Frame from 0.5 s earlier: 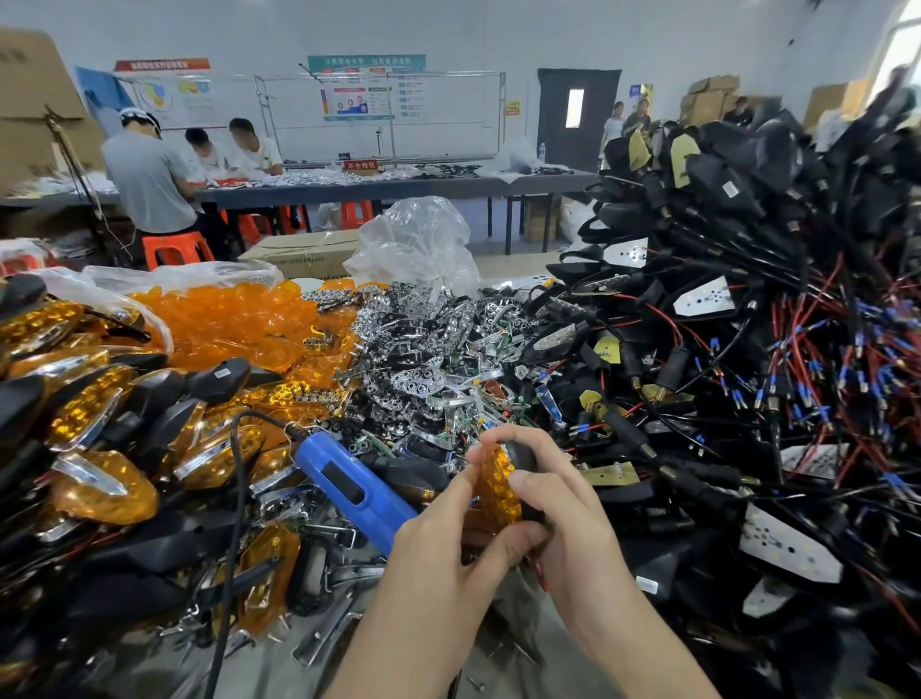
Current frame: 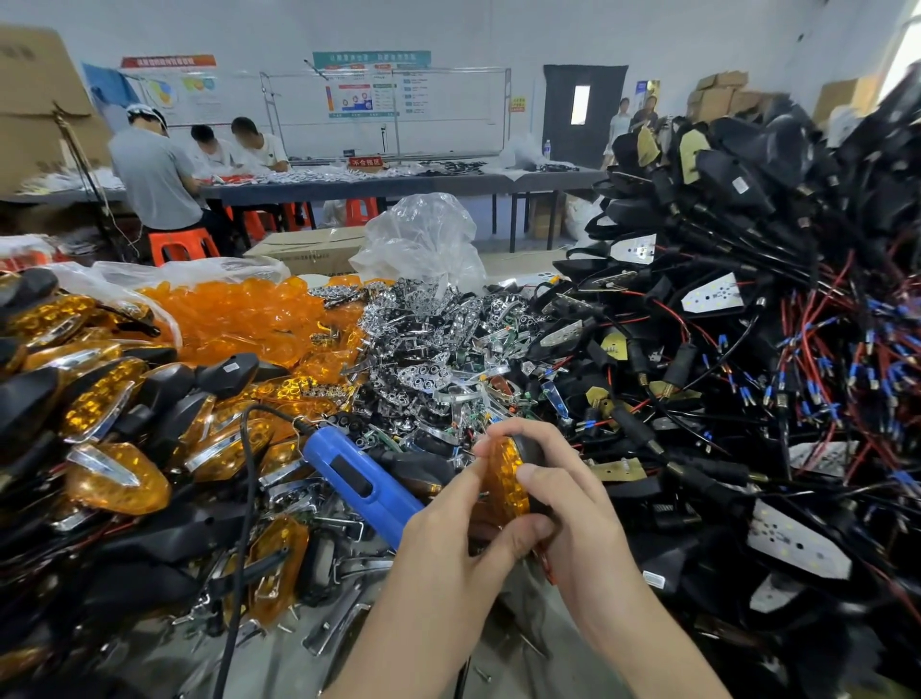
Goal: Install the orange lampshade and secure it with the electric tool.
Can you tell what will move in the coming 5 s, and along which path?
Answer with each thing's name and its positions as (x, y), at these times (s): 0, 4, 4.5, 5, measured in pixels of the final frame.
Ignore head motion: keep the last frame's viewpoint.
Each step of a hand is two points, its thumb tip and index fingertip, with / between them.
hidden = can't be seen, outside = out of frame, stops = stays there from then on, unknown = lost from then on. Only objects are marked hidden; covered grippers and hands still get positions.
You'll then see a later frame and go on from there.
black turn signal with orange lens: (515, 477) (511, 498) (533, 493) (541, 490)
chrome trim strip: (334, 620) hidden (321, 634) (328, 621)
right hand: (521, 480)/(486, 438) (500, 434)/(486, 456) (518, 433)/(517, 439) (527, 434)/(521, 433)

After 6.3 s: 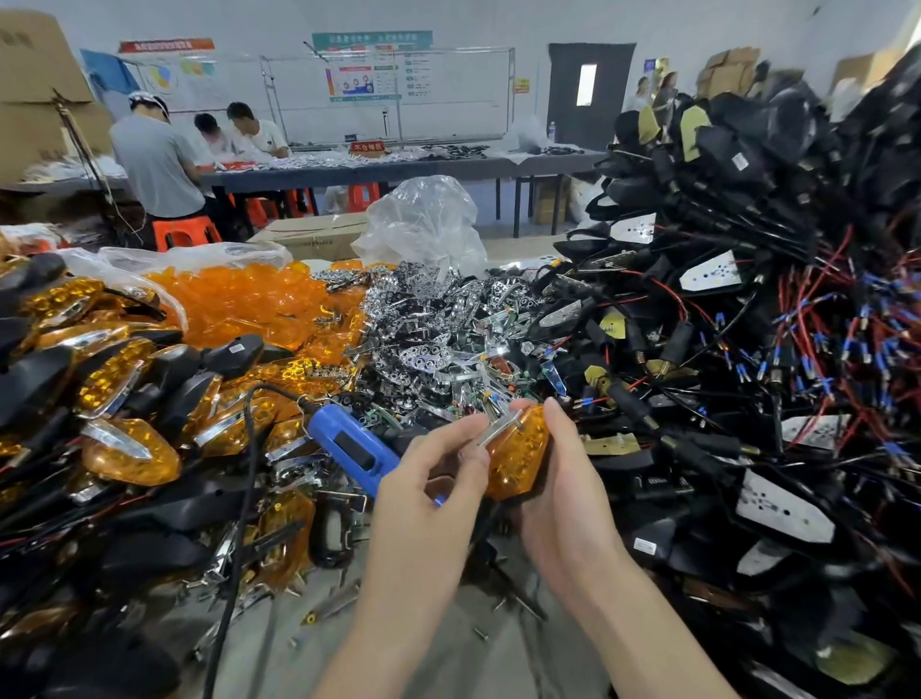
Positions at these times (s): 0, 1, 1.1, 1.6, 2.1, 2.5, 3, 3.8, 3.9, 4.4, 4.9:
black turn signal with orange lens: (518, 453) (524, 454) (525, 453) (516, 456) (519, 458) (522, 456) (522, 457) (510, 469) stops
chrome trim strip: (497, 429) (500, 456) (498, 461) (498, 467) (502, 468) (508, 464) (505, 464) (500, 474) (495, 479) stops
left hand: (481, 449)/(492, 422) (509, 475)/(517, 442) (509, 479)/(520, 446) (470, 471)/(497, 448) (492, 477)/(505, 466) (512, 484)/(515, 460) (503, 488)/(514, 461) (498, 472)/(534, 475) (495, 476)/(528, 475) (491, 484)/(519, 477) (502, 475)/(533, 466)
right hand: (539, 400)/(495, 405) (521, 406)/(505, 410) (508, 414)/(506, 410) (504, 421)/(504, 413) (499, 421)/(499, 415) (500, 416)/(502, 415) (501, 418)/(505, 418) (496, 418)/(485, 419) (491, 425)/(480, 423) (487, 436)/(474, 439) (488, 437)/(480, 428)

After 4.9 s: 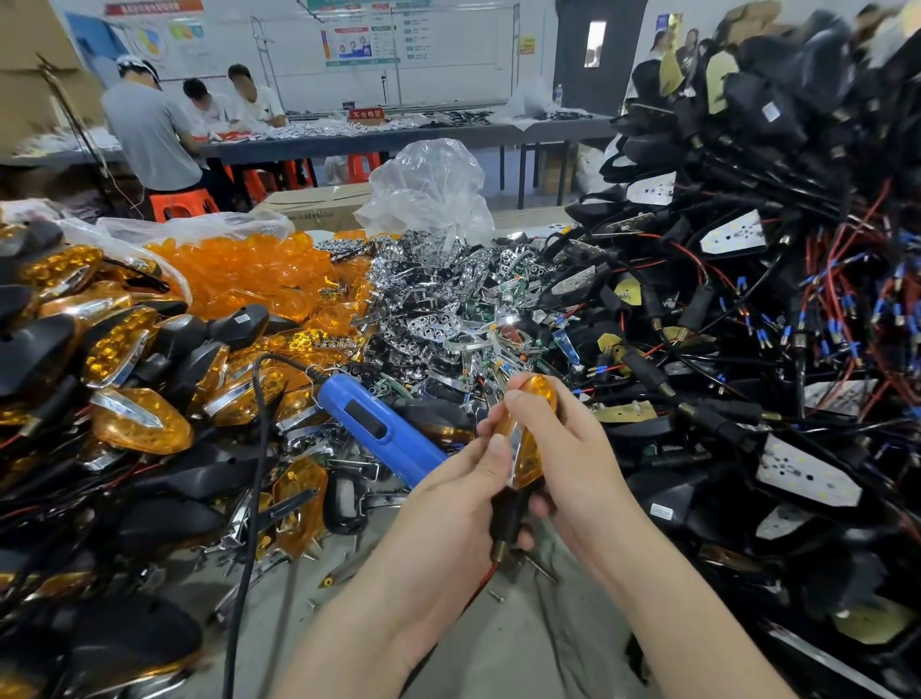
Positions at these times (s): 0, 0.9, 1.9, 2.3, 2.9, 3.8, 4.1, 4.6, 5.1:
black turn signal with orange lens: (527, 435) (552, 432) (563, 436) (562, 438) (558, 441) (541, 437) (531, 441) (535, 440) (544, 435)
left hand: (518, 440)/(547, 433) (550, 467)/(571, 403) (372, 589)/(402, 544) (374, 575)/(390, 546) (393, 523)/(385, 530) (518, 395)/(524, 389) (512, 400)/(520, 394) (504, 394)/(523, 388) (382, 465)/(383, 486)
right hand: (503, 402)/(493, 394) (542, 371)/(527, 400) (552, 375)/(545, 390) (553, 372)/(545, 389) (547, 377)/(539, 391) (534, 370)/(488, 390) (533, 375)/(485, 400) (530, 376)/(477, 402) (544, 375)/(526, 393)

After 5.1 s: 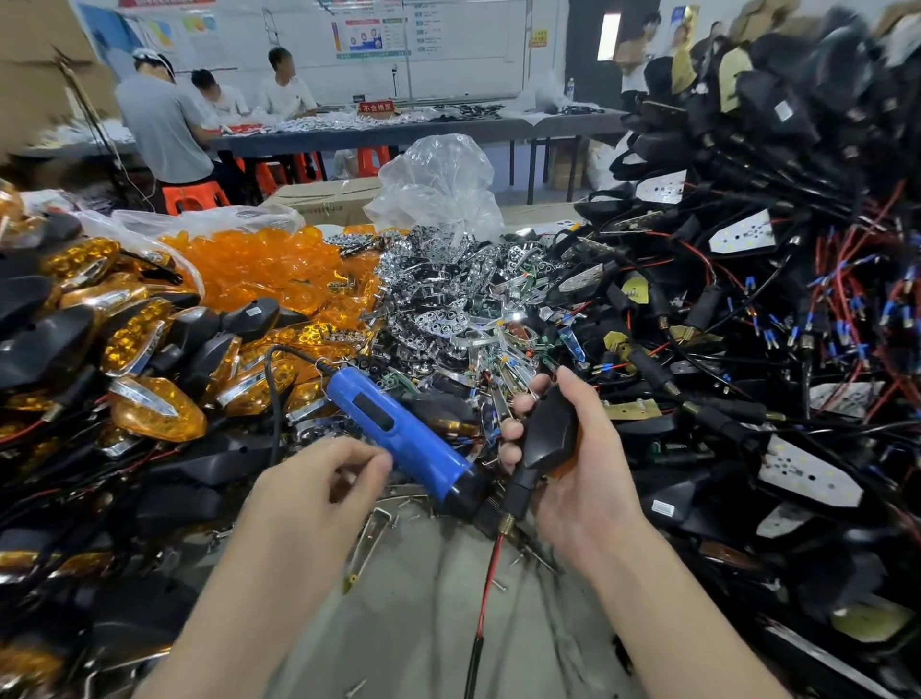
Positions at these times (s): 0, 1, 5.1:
left hand: (390, 456)/(391, 476) (411, 416)/(393, 448) unknown

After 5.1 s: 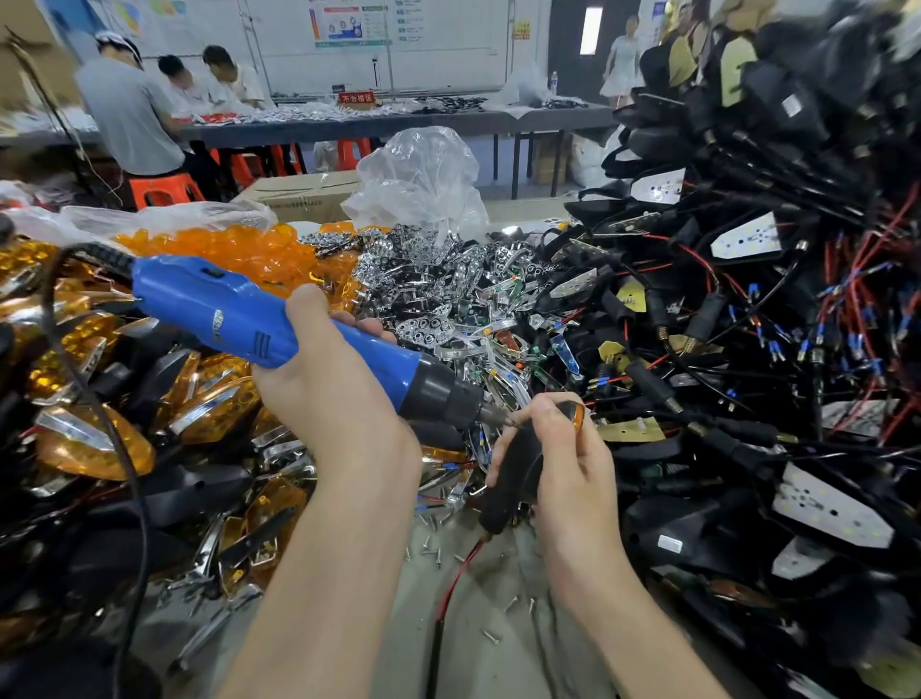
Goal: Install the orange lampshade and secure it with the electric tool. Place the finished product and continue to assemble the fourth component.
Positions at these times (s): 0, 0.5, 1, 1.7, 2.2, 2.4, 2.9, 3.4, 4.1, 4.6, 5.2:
black turn signal with orange lens: (530, 453) (529, 453) (527, 448) (525, 428) (514, 431) (496, 412) (291, 305) outside outside outside hidden
blue electric screwdriver: hidden hidden (334, 365) (377, 419) (367, 461) (351, 473) stops
right hand: (530, 406)/(520, 429) (530, 408)/(517, 426) (518, 412)/(509, 425) (544, 398)/(512, 377) (533, 418)/(498, 390) (512, 414)/(489, 382) (203, 315)/(213, 195) outside (289, 343)/(283, 274) (524, 401)/(505, 373) (514, 339)/(496, 316)

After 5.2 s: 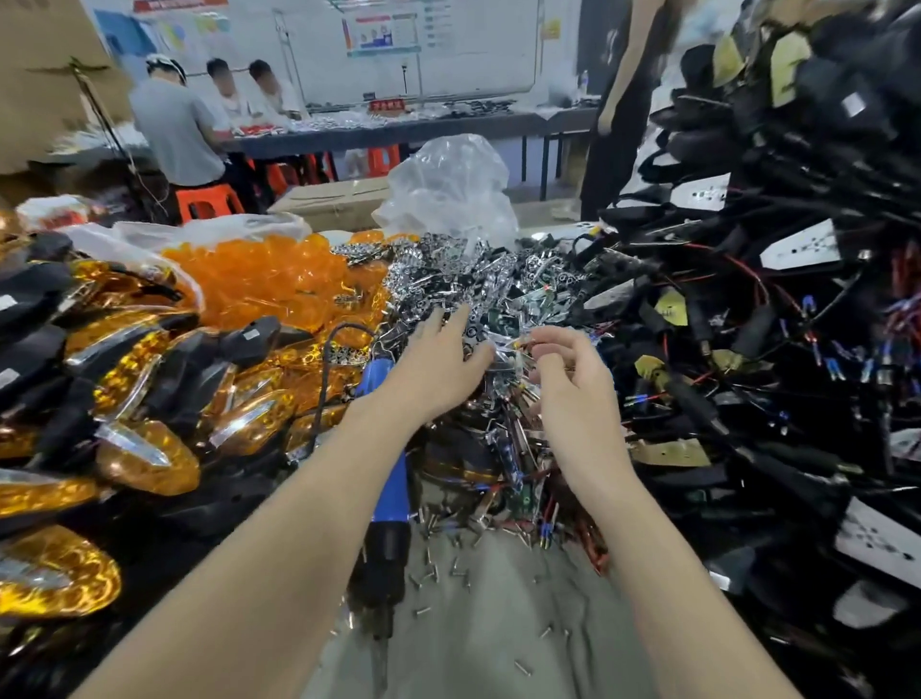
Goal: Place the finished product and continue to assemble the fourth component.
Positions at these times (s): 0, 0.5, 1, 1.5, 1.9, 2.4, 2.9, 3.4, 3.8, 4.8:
chrome perforated reflector: hidden (448, 351) (420, 341) (414, 342) (418, 341) (420, 339) (420, 333) (423, 323) (400, 289) (480, 409)
black wired housing with white LED board: (609, 300) (609, 300) (609, 300) (609, 300) (609, 300) (607, 301) (585, 263) (578, 151) outside (582, 351)
left hand: (489, 341)/(463, 302) (461, 357)/(450, 339) (433, 323)/(436, 339) (434, 326)/(433, 332) (439, 327)/(395, 309) (439, 326)/(395, 303) (442, 318)/(414, 298) (445, 306)/(406, 287) (388, 292)/(397, 300) (511, 386)/(510, 422)
right hand: (547, 355)/(528, 332) (551, 358)/(533, 338) (544, 354)/(516, 345) (576, 340)/(553, 335) (618, 316)/(601, 287) (606, 297)/(608, 271) (601, 257)/(608, 232) (593, 139)/(586, 108) outside (555, 357)/(554, 332)

